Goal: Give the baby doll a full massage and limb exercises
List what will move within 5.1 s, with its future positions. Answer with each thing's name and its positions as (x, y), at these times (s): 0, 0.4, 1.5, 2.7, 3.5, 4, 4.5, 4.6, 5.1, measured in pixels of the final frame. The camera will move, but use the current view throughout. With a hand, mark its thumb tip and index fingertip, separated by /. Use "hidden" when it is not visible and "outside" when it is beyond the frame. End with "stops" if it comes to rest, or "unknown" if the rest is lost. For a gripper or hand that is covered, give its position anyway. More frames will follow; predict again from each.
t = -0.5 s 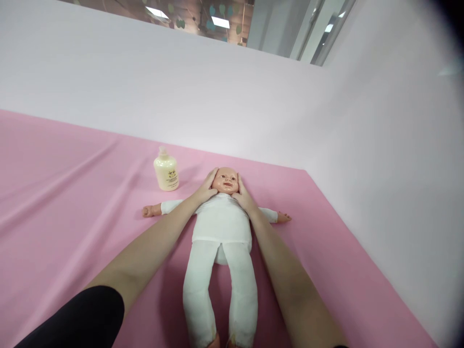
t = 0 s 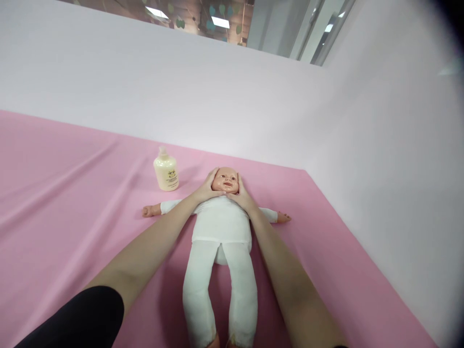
left hand: (225, 192)/(218, 167) (225, 189)/(218, 168) (224, 184)/(226, 171) (223, 182)/(218, 167) (215, 174)/(217, 168) (218, 177)/(216, 168) (215, 175)/(217, 170) stops
right hand: (225, 194)/(240, 174) (225, 192)/(240, 173) (233, 183)/(231, 170) (233, 182)/(238, 173) (239, 179)/(237, 173) stops

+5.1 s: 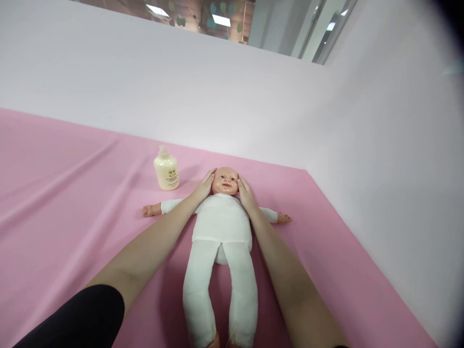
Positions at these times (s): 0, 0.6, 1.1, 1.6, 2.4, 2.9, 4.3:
left hand: (214, 174)/(217, 170) (219, 177)/(217, 169) (214, 173)/(217, 170) (223, 184)/(216, 168) (222, 181)/(215, 168) (213, 173)/(216, 168) (224, 184)/(220, 167)

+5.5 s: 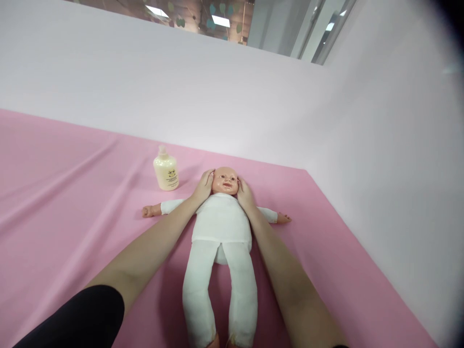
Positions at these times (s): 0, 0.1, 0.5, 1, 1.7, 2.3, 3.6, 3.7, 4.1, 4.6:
left hand: (211, 172)/(215, 170) (212, 173)/(215, 169) (224, 185)/(218, 168) (225, 186)/(217, 167) (221, 182)/(217, 168) (224, 186)/(217, 168) stops
right hand: (238, 180)/(233, 176) (239, 179)/(234, 175) (236, 180)/(235, 173) (231, 184)/(235, 173) (238, 179)/(234, 173) (238, 180)/(235, 174) (227, 187)/(238, 173) stops

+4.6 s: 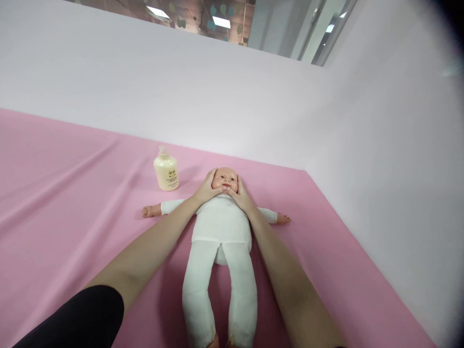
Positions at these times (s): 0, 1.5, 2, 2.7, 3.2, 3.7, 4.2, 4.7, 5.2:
left hand: (225, 188)/(217, 168) (216, 176)/(217, 170) (223, 187)/(219, 169) (184, 148)/(181, 136) (246, 222)/(249, 212) (231, 219)/(234, 203) (228, 228)/(230, 206) (221, 235)/(232, 232) (224, 227)/(226, 236)
right hand: (226, 188)/(238, 174) (234, 187)/(235, 174) (235, 194)/(232, 177) (229, 216)/(228, 202) (197, 260)/(194, 251) (224, 269)/(219, 241) (224, 228)/(230, 208) (214, 221)/(205, 212) (224, 214)/(223, 201)

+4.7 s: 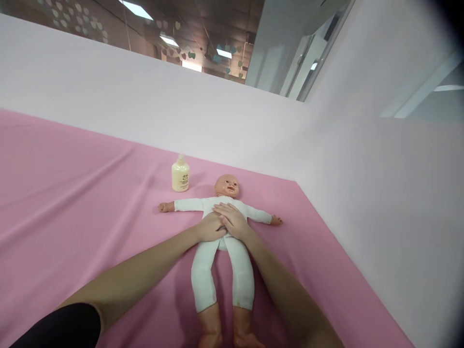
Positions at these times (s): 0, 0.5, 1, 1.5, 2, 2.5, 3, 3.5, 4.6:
left hand: (225, 229)/(234, 227) (229, 220)/(230, 229) (224, 213)/(231, 207) (219, 207)/(220, 199) (226, 224)/(232, 221) (224, 215)/(231, 213) (220, 208)/(226, 202) (215, 205)/(216, 198) (228, 225)/(232, 230)
right hand: (221, 216)/(212, 209) (228, 212)/(226, 202) (217, 224)/(216, 212) (222, 223)/(218, 233) (221, 217)/(214, 208) (227, 215)/(232, 204) (214, 231)/(208, 221) (208, 250)/(199, 241) (226, 215)/(220, 206)

